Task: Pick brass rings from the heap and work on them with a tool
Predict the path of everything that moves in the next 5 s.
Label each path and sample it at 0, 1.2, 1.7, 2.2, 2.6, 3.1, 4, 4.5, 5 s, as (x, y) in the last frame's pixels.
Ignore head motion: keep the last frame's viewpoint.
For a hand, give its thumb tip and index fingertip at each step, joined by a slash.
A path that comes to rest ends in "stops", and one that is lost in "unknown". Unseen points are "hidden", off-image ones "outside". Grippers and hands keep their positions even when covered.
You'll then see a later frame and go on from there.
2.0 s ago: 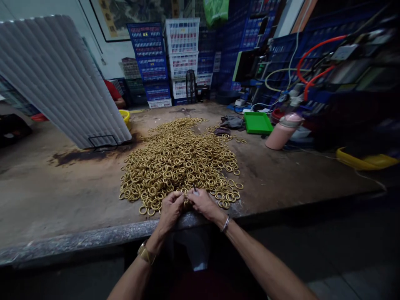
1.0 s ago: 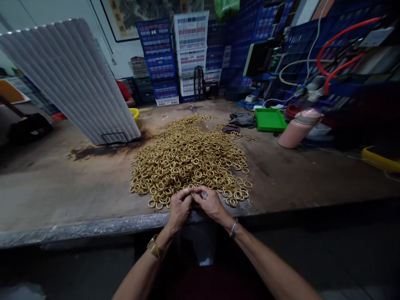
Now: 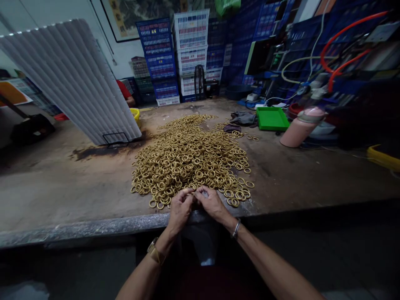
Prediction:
small dark hand tool: (204, 194) (205, 194) (198, 202) (202, 191) (200, 194) (202, 194) (198, 197) (200, 195) (200, 192)
bunch of brass rings: (193, 197) (194, 200) (192, 203) (188, 201) (186, 203) (190, 203) (188, 202) (189, 205) (188, 207)
left hand: (195, 195)/(195, 191) (191, 195)/(192, 200) (192, 196)/(192, 202) (183, 192)/(186, 199) (186, 198)/(184, 203) (190, 202)/(184, 207) (188, 200)/(187, 200) (189, 198)/(190, 201) (188, 199)/(189, 204)
right hand: (195, 192)/(197, 197) (199, 193)/(198, 197) (201, 203)/(196, 203) (193, 192)/(193, 199) (191, 199)/(188, 199) (193, 195)/(188, 192) (190, 198)/(190, 201) (192, 194)/(193, 200) (192, 195)/(194, 200)

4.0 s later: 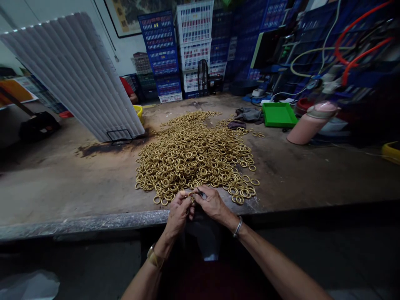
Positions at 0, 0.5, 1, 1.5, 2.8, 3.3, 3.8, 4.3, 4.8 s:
left hand: (192, 196)/(191, 197) (193, 195)/(194, 198) (193, 196)/(194, 201) (195, 199)/(196, 203) (187, 193)/(189, 198) (190, 196)/(189, 203) (193, 196)/(191, 200) (194, 198)/(192, 200) (195, 199)/(194, 199)

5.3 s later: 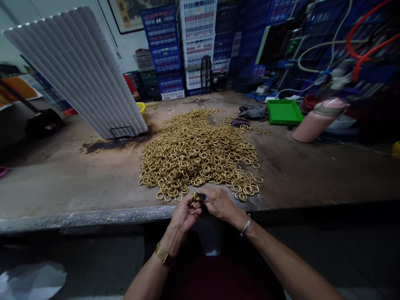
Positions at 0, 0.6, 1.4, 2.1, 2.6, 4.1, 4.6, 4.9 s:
small dark hand tool: (202, 197) (210, 189) (210, 191) (213, 189) (217, 195) (206, 199) (204, 180) (201, 180)
bunch of brass rings: (194, 201) (195, 201) (196, 203) (201, 201) (207, 213) (205, 216) hidden hidden
left hand: (195, 194)/(194, 197) (195, 194)/(192, 197) (197, 193)/(198, 196) (202, 197)/(202, 199) (208, 205)/(210, 210) (206, 213)/(208, 222) (204, 231)/(206, 232) unknown
right hand: (206, 199)/(200, 199) (206, 190)/(204, 194) (201, 191)/(198, 191) (203, 192)/(204, 197) (207, 199)/(208, 201) (212, 204)/(208, 202) (203, 184)/(201, 179) (202, 185)/(199, 181)

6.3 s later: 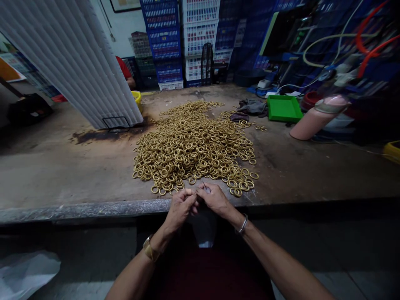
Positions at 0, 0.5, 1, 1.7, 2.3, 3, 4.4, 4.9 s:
small dark hand tool: (206, 188) (202, 193) (201, 185) (192, 180) (203, 179) (205, 183) (206, 166) (208, 180)
bunch of brass rings: (196, 196) (196, 196) (196, 196) (181, 201) (193, 188) (192, 191) (185, 202) (197, 192)
left hand: (198, 194)/(197, 198) (197, 194)/(197, 197) (195, 197)/(197, 199) (181, 186)/(182, 196) (192, 188)/(193, 191) (191, 190)/(191, 195) (187, 188)/(189, 195) (196, 197)/(199, 190)
right hand: (197, 190)/(199, 195) (201, 195)/(200, 199) (205, 190)/(200, 187) (199, 186)/(193, 180) (193, 183)/(197, 186) (197, 183)/(198, 187) (204, 167)/(203, 167) (199, 187)/(202, 191)

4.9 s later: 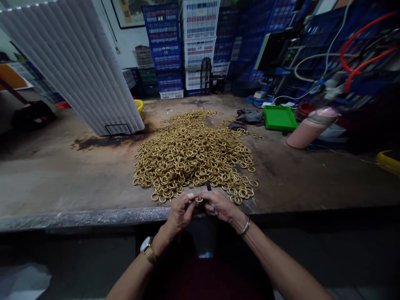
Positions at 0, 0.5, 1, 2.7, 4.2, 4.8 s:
small dark hand tool: (209, 187) (206, 197) (208, 198) (199, 184) (203, 196) (204, 192)
bunch of brass rings: (198, 199) (195, 202) (195, 202) (182, 215) (192, 200) (193, 200)
left hand: (197, 205)/(199, 198) (198, 203)/(198, 205) (194, 201)/(195, 207) (182, 197)/(187, 202) (193, 199)/(193, 204) (195, 201)/(195, 207)
right hand: (200, 195)/(202, 198) (197, 197)/(198, 200) (201, 197)/(200, 203) (195, 185)/(193, 183) (193, 195)/(193, 198) (193, 194)/(195, 198)

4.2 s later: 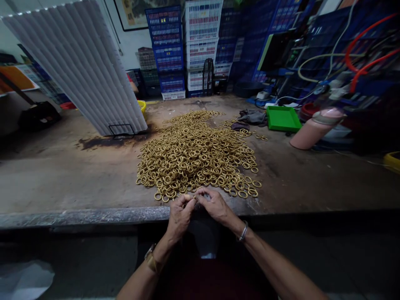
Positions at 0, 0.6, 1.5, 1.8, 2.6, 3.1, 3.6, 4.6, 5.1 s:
small dark hand tool: (206, 196) (207, 192) (204, 197) (202, 190) (201, 192) (204, 188) (200, 191) (208, 191) (201, 200)
bunch of brass rings: (196, 200) (196, 200) (196, 207) (185, 218) (187, 212) (193, 200) (192, 197) (196, 196) (196, 202)
left hand: (196, 199)/(196, 204) (198, 201)/(198, 207) (195, 205)/(196, 211) (187, 200)/(189, 203) (191, 195)/(190, 198) (199, 195)/(197, 192) (194, 195)/(191, 192) (197, 194)/(197, 202) (197, 194)/(196, 201)
right hand: (197, 195)/(196, 198) (196, 195)/(198, 198) (207, 200)/(203, 199) (202, 192)/(201, 189) (205, 195)/(201, 192) (205, 191)/(205, 190) (199, 193)/(198, 192) (199, 189)/(199, 194) (203, 203)/(197, 201)

